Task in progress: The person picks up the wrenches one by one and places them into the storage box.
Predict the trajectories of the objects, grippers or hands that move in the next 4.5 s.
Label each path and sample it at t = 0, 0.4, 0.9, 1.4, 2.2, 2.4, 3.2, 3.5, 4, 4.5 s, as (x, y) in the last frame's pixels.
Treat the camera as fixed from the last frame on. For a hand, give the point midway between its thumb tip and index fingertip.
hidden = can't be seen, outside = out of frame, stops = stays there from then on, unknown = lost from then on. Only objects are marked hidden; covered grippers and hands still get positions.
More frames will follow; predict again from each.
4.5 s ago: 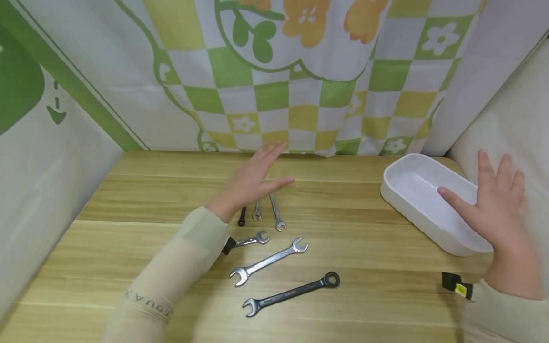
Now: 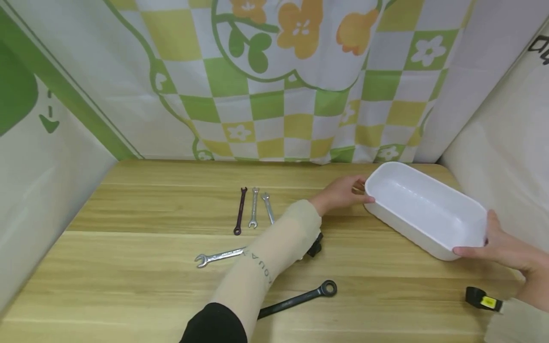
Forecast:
white plastic storage box: (425, 210) (413, 207) (392, 203) (378, 202) (354, 199) (350, 197) (340, 195) (337, 193) stops
left hand: (362, 194) (352, 193) (333, 194) (317, 198) (296, 203) (292, 204) (284, 209) (282, 209) (280, 209) (277, 230)
right hand: (461, 222) (450, 219) (427, 211) (413, 207) (388, 199) (382, 198) (371, 195) (367, 191) stops

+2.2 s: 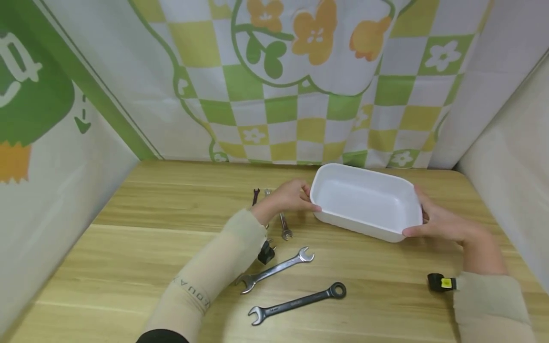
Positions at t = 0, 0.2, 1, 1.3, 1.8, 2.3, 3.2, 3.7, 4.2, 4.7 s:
white plastic storage box: (365, 202) (361, 200) (351, 198) (348, 196) stops
left hand: (307, 204) (303, 206) (295, 210) (293, 210) (291, 210) (288, 229) (298, 289) (296, 302) (292, 301) (290, 297)
right hand: (401, 203) (394, 201) (383, 198) (379, 195) stops

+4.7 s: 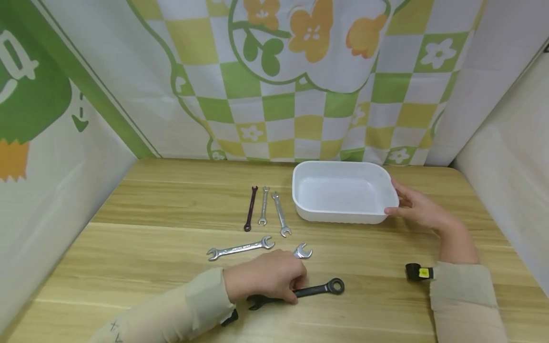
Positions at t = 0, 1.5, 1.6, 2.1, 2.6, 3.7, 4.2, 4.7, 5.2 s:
black combination wrench: (296, 293) (298, 279) (299, 274) (300, 247) (303, 217) (342, 187) (346, 193) (343, 205) (339, 213)
left hand: (288, 293) (292, 280) (291, 276) (293, 251) (296, 222) (332, 191) (338, 197) (335, 207) (332, 211)

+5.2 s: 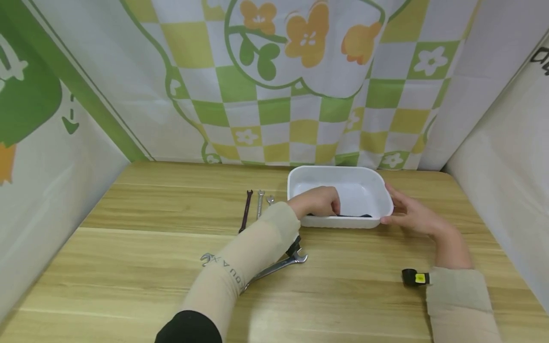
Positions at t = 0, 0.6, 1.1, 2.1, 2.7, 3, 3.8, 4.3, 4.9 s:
left hand: (327, 215) (325, 215) (325, 214) (289, 238) (269, 257) (267, 265) (266, 269) (261, 268) (261, 267)

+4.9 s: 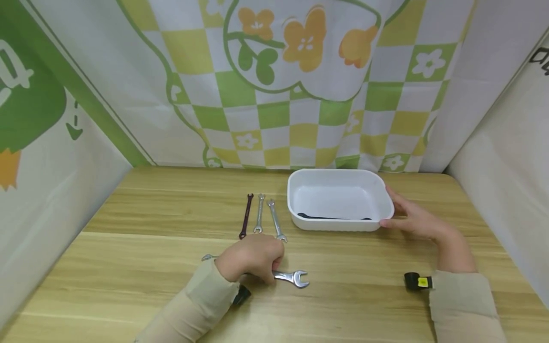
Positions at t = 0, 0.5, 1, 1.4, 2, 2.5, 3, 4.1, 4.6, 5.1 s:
large silver open-end wrench: (270, 274) (269, 275) (269, 272) (271, 272) (273, 265) (273, 244) (276, 224) (322, 186) (336, 193) (336, 199)
left hand: (261, 271) (260, 271) (262, 268) (266, 270) (271, 265) (273, 244) (276, 226) (316, 186) (330, 193) (330, 199)

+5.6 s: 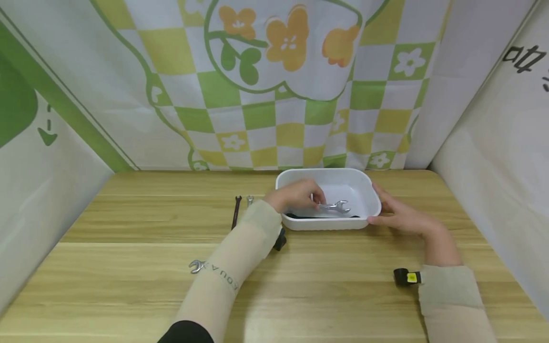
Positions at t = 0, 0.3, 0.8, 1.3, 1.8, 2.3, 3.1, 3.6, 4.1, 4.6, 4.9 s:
left hand: (311, 206) (311, 209) (311, 210) (311, 208) (304, 197) (277, 200) (237, 227) (234, 246) (228, 258) (225, 257) (224, 258)

